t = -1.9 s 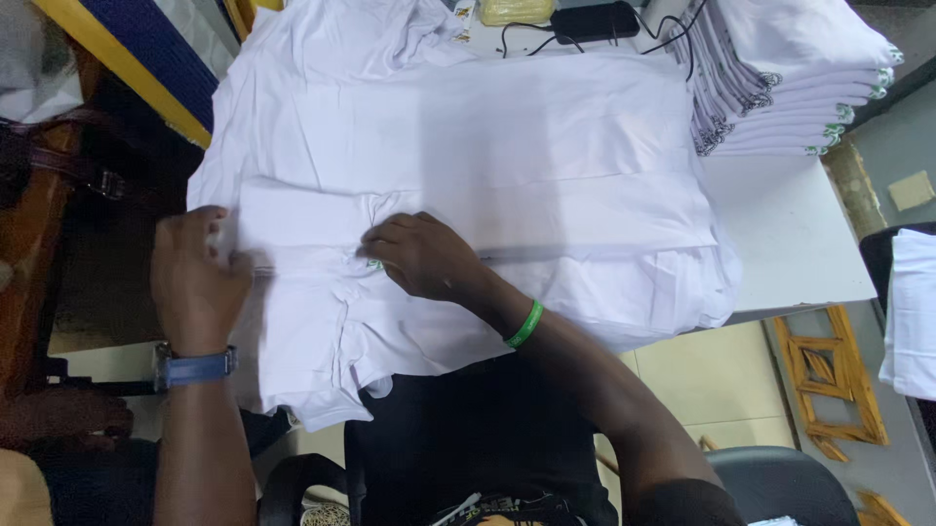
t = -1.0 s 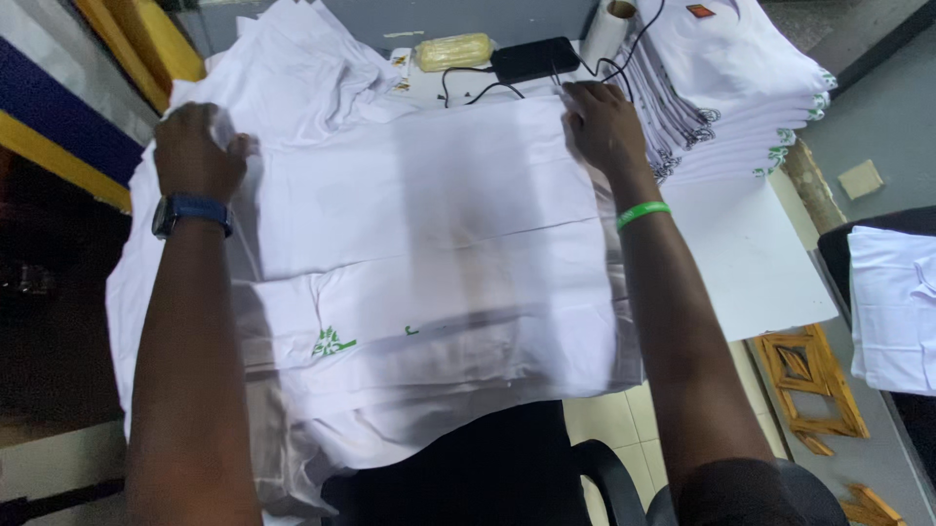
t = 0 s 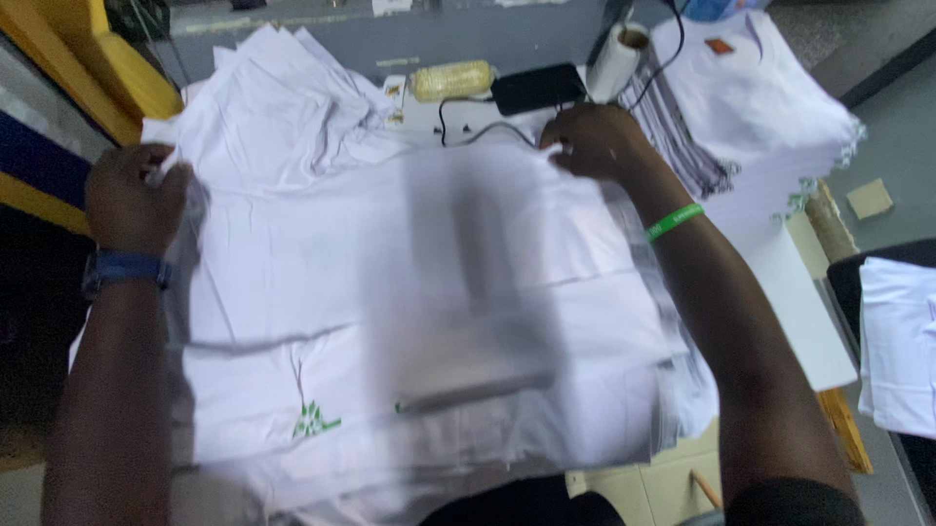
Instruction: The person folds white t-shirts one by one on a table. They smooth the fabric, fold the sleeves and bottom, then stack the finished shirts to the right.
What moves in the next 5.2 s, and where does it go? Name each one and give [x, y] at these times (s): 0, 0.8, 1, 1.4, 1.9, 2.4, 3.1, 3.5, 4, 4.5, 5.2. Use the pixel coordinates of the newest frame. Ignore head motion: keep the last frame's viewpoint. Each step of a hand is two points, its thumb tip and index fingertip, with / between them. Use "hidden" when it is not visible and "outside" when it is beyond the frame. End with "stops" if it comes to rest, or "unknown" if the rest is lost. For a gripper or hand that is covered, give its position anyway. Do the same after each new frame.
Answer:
white t-shirt with green print: [409, 285] [408, 278] [408, 284] [412, 285] [410, 310] [415, 315] [414, 314] [412, 317] [414, 309] [413, 305] [406, 312]
left hand: [183, 165]/[171, 154] [158, 188]/[165, 182] [155, 210]/[160, 199] [210, 219]/[173, 199] [150, 300]/[139, 289] [158, 330]/[157, 288] [187, 299]/[168, 294] [183, 318]/[167, 311] [179, 322]/[168, 314] [185, 328]/[170, 318] [189, 315]/[178, 319]
right hand: [555, 159]/[542, 143] [571, 176]/[573, 172] [580, 178]/[577, 172] [594, 189]/[584, 179] [609, 237]/[597, 234] [627, 253]/[603, 239] [283, 281]/[318, 266] [324, 287]/[329, 285] [315, 293]/[317, 288] [331, 301]/[320, 271] [480, 311]/[474, 283]

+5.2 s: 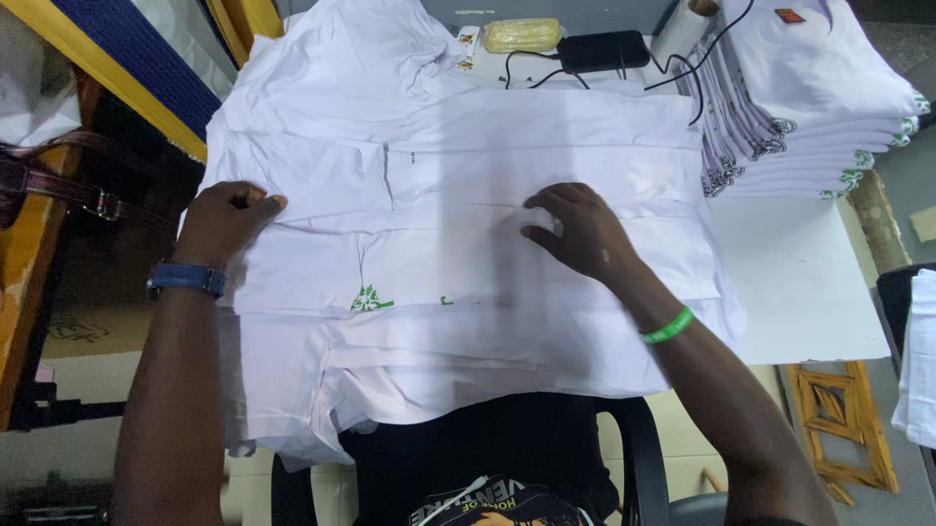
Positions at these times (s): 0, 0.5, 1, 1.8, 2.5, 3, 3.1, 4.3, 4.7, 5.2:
white t-shirt with green print: [461, 226] [464, 227] [468, 234] [469, 231] [467, 237] [450, 240] [449, 238] [475, 231] [464, 228] [413, 235]
left hand: [277, 201]/[266, 205] [281, 199]/[266, 197] [270, 219]/[254, 195] [252, 314]/[268, 292] [220, 325]/[239, 303] [196, 326]/[221, 303] [196, 326]/[217, 305] [649, 301]/[660, 294] [688, 278]/[686, 274] [465, 271]/[451, 255]
right hand: [529, 231]/[527, 206] [610, 282]/[617, 232] [665, 310]/[660, 262] [713, 287]/[713, 264] [702, 267]/[716, 241] [708, 273]/[732, 243] [701, 276]/[722, 250] [684, 174]/[716, 187] [663, 156]/[682, 126] [466, 161]/[468, 116]

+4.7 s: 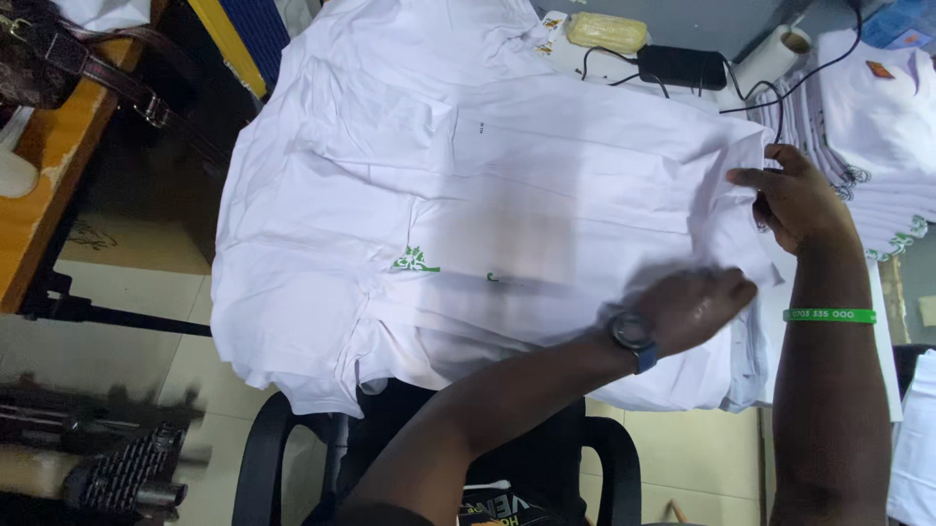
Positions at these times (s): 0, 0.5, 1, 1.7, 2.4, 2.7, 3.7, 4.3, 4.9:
white t-shirt with green print: [512, 207] [467, 201] [459, 200] [447, 195] [458, 191] [462, 191] [458, 198] [518, 204] [426, 176]
left hand: [735, 298]/[734, 293] [518, 245]/[507, 226] [481, 251]/[479, 252] [458, 257]/[457, 259] [588, 312]/[593, 302] [582, 300]/[594, 291] [597, 305]/[595, 278] [649, 306]/[669, 296] [373, 222]/[347, 221]
right hand: [729, 175]/[752, 150] [533, 139]/[543, 95] [486, 123]/[491, 132] [470, 123]/[472, 120] [568, 132]/[568, 128] [587, 134]/[590, 133] [593, 147]/[600, 140] [657, 131]/[657, 116] [429, 46]/[416, 28]

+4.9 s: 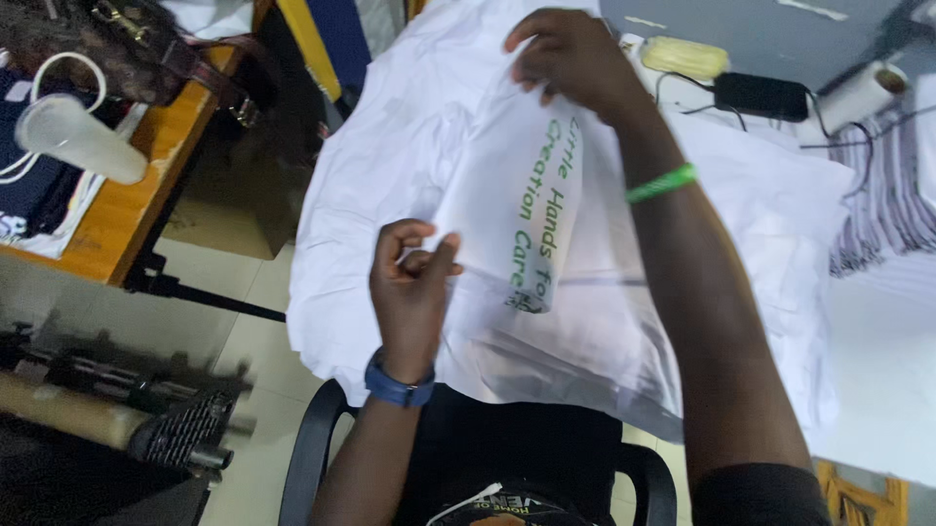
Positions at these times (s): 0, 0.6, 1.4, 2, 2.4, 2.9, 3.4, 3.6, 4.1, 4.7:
white t-shirt with green print: [505, 197] [448, 197] [475, 188] [619, 207] [624, 220] [613, 223] [607, 218] [606, 219] [616, 215] [880, 317]
left hand: [453, 238]/[430, 235] [378, 252]/[372, 246] [400, 212]/[374, 226] [526, 265]/[551, 254] [530, 280]/[550, 256] [605, 208]/[591, 168] [543, 209]/[510, 197] [546, 207]/[507, 210] [574, 211]/[517, 195] [811, 306]/[784, 281]
right hand: [520, 72]/[509, 55] [440, 100]/[442, 96] [493, 106]/[516, 81] [711, 298]/[708, 275] [695, 316]/[688, 284] [623, 206]/[673, 169] [671, 218]/[691, 229] [673, 219]/[684, 243] [676, 230]/[681, 217] outside

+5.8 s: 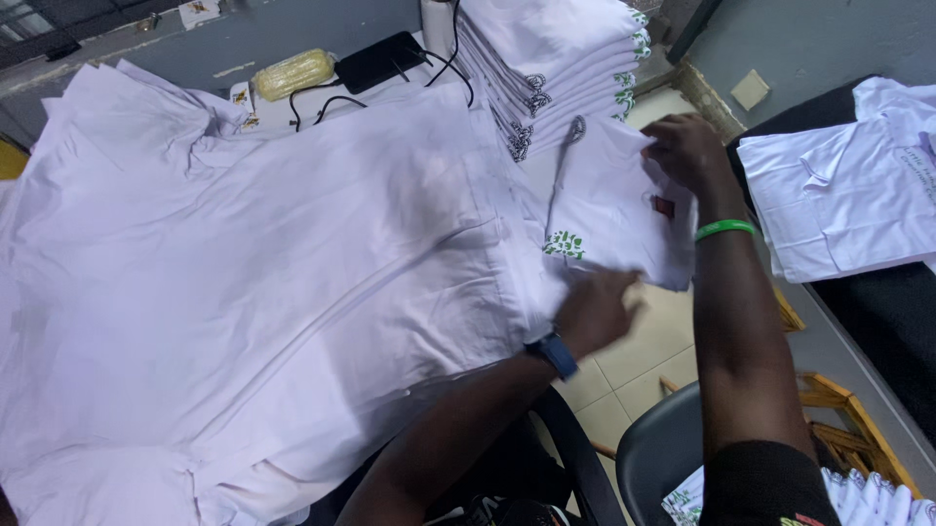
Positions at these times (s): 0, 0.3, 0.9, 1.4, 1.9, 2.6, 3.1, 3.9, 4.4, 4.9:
white t-shirt with green print: [617, 205] [622, 206] [635, 202] [637, 200] [624, 204] stops
white t-shirt with green print: [271, 278] [271, 278] [271, 278] [271, 278] [271, 278] [271, 278] [272, 305] [262, 311] [268, 319] [279, 302]
left hand: [643, 303]/[642, 275] [606, 288]/[596, 258] [607, 256]/[584, 247] [598, 347]/[597, 340] [330, 404]/[321, 372] [203, 492]/[192, 473] outside outside outside outside
right hand: [644, 149]/[643, 134] [591, 179]/[609, 159] [567, 221]/[564, 177] [564, 214]/[561, 179] [481, 274]/[470, 238] [479, 374]/[471, 364] [490, 365]/[488, 361] [520, 368]/[506, 358] [559, 357]/[545, 356] [554, 355]/[535, 355]

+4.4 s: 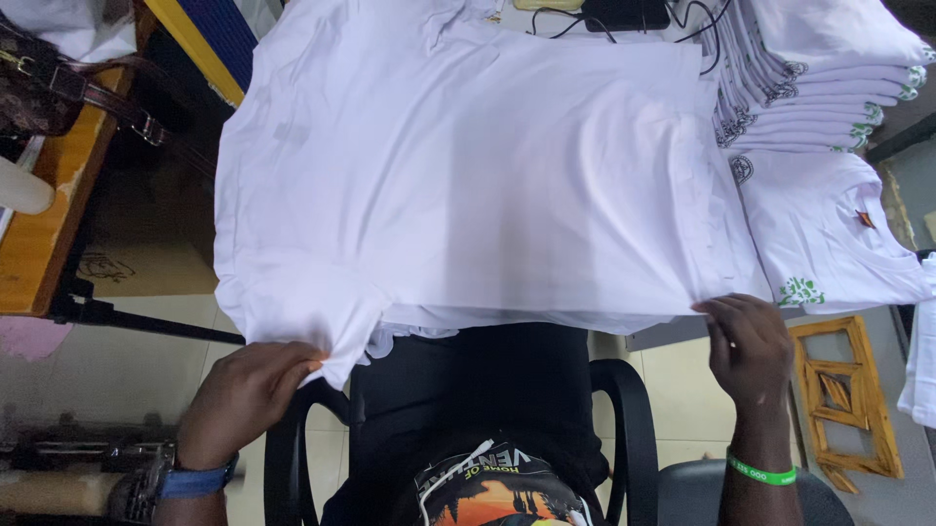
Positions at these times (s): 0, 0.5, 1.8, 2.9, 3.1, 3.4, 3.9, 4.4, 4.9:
white t-shirt with green print: [453, 172] [454, 172] [474, 134] [471, 135] [474, 135] [472, 135] [469, 141] stops
left hand: [312, 367]/[319, 363] [277, 344]/[264, 314] [244, 140]/[250, 110] [256, 185]/[240, 176] [259, 187]/[240, 196] [251, 193]/[243, 198] [234, 194]/[220, 226] [240, 218]/[227, 232] [234, 222]/[234, 240]
right hand: [713, 313]/[698, 307] [696, 318]/[682, 306] [710, 150]/[716, 144] [704, 189]/[717, 173] [707, 192]/[724, 174] [712, 204]/[715, 178] [723, 218]/[720, 210] [710, 230]/[706, 212] [706, 238]/[721, 218]

